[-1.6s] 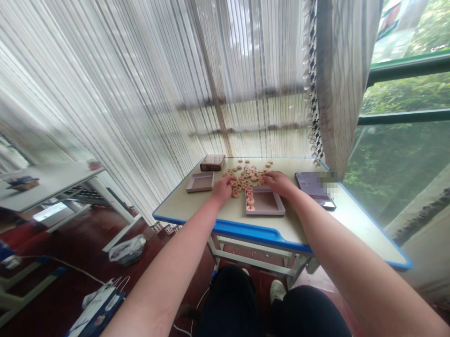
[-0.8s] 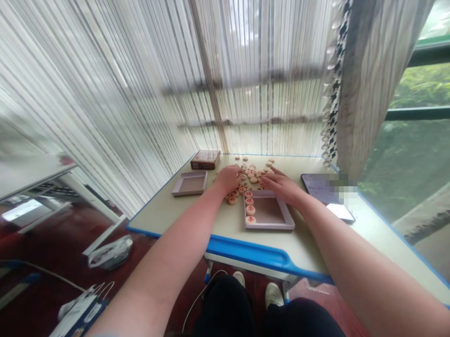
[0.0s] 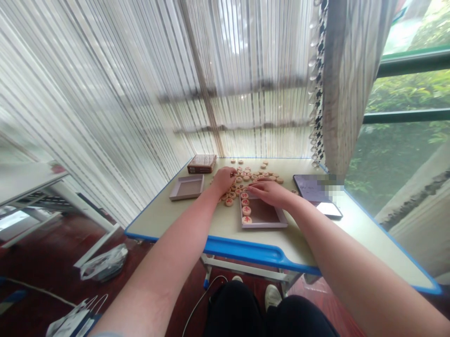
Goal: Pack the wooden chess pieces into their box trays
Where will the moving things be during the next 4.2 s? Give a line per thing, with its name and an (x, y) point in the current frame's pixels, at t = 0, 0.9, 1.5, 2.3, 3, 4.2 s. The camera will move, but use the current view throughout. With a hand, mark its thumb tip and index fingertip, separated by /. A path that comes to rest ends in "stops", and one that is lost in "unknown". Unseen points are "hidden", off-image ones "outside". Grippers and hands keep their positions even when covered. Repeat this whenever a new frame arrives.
left hand: (235, 177)/(238, 174) (241, 177)/(245, 176) (245, 181)/(243, 182) (241, 181)/(246, 180) (241, 181)/(243, 182) (240, 176)/(242, 177)
right hand: (249, 188)/(247, 192) (273, 182)/(268, 181) (269, 182)/(269, 181) (278, 182)/(269, 178) (270, 178)/(269, 178) (273, 182)/(267, 183)

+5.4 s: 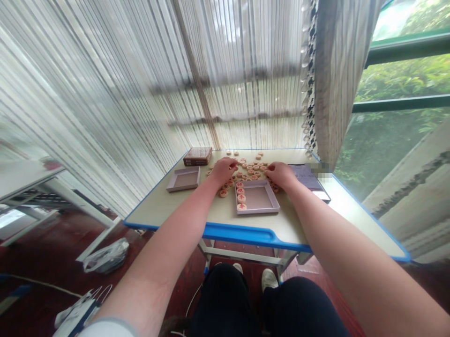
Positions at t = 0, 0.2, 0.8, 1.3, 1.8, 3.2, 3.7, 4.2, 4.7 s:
round wooden chess piece: (237, 166) (237, 167) (245, 171) (253, 191) (252, 193) (243, 204) (242, 206) (253, 199) (250, 201)
left hand: (236, 168)/(238, 165) (238, 168)/(239, 164) (246, 173)/(245, 163) (228, 167)/(231, 162) (224, 171)/(225, 168) (217, 170)/(218, 170) (220, 172)/(221, 172) stops
right hand: (266, 172)/(266, 170) (272, 171)/(267, 169) (248, 175)/(247, 171) (253, 192)/(253, 189) (250, 197)/(250, 192) (245, 211)/(242, 207) (246, 210)/(242, 207) (250, 208)/(254, 203) (253, 205)/(251, 202)

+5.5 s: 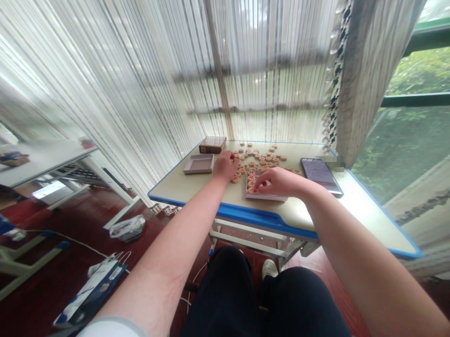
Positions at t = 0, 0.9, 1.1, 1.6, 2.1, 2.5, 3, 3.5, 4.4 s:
right hand: (259, 190)/(256, 191) (259, 185)/(257, 186) (259, 185)/(257, 186) (256, 191)/(250, 191) (254, 191)/(250, 191) (275, 161)/(270, 150) (267, 160)/(264, 154) (266, 159)/(265, 154) (272, 155)/(273, 146)

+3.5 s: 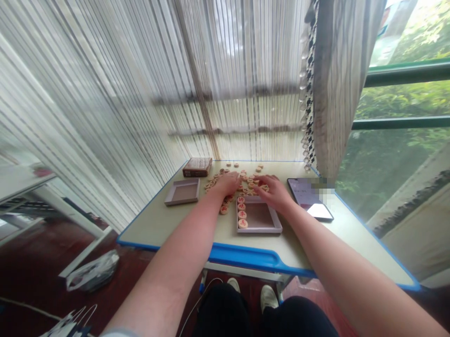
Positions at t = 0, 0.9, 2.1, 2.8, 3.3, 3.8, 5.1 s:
round wooden chess piece: hidden hidden (252, 201) (254, 211) (253, 209) (252, 207) (248, 204)
right hand: (255, 186)/(252, 181) (260, 182)/(260, 171) (257, 200)/(253, 199) (255, 210)/(252, 206) (256, 209)/(251, 205) (253, 206)/(252, 204) (255, 196)/(253, 192)

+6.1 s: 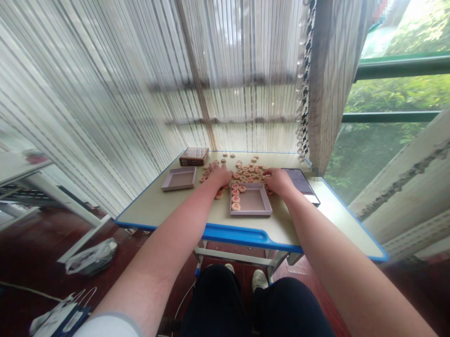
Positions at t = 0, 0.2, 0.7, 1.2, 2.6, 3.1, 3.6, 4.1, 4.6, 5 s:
round wooden chess piece: hidden hidden hidden hidden hidden (261, 175) (249, 180) (249, 194) (242, 188) (242, 189)
left hand: (231, 171)/(224, 165) (231, 170)/(223, 163) (233, 170)/(227, 165) (234, 166)/(236, 165) (229, 164)/(224, 168) (229, 164)/(225, 168) (230, 164)/(225, 169) stops
right hand: (270, 179)/(263, 175) (265, 175)/(260, 171) (257, 171)/(253, 167) (251, 171)/(249, 168) (262, 173)/(264, 175) (261, 173)/(264, 174) (249, 181)/(248, 179) (253, 194)/(249, 188) (249, 189)/(244, 186) (246, 189)/(241, 186)

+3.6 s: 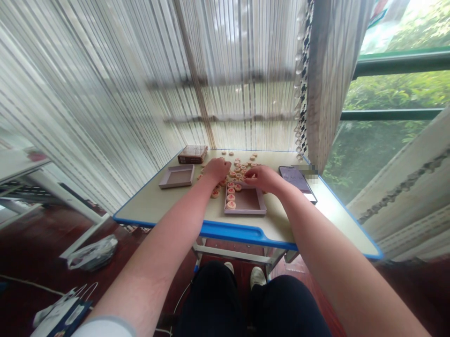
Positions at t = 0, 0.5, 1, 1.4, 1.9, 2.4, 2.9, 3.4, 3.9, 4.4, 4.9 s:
round wooden chess piece: (247, 179) (246, 192) (239, 187) stops
left hand: (227, 162)/(223, 167) (228, 164)/(225, 169) (229, 164)/(226, 169) (229, 164)/(227, 168) (232, 164)/(227, 169) (232, 163)/(228, 168) (240, 166)/(242, 169) (238, 167)/(240, 166) (238, 165)/(239, 169) (231, 168)/(233, 164) (236, 166)/(237, 163)
right hand: (247, 180)/(245, 178) (250, 193)/(246, 187) (246, 187)/(241, 184) (243, 187)/(238, 184) (239, 187)/(236, 186) (250, 175)/(246, 168) (240, 186)/(236, 184) (248, 176)/(244, 174) (256, 171)/(251, 168) stops

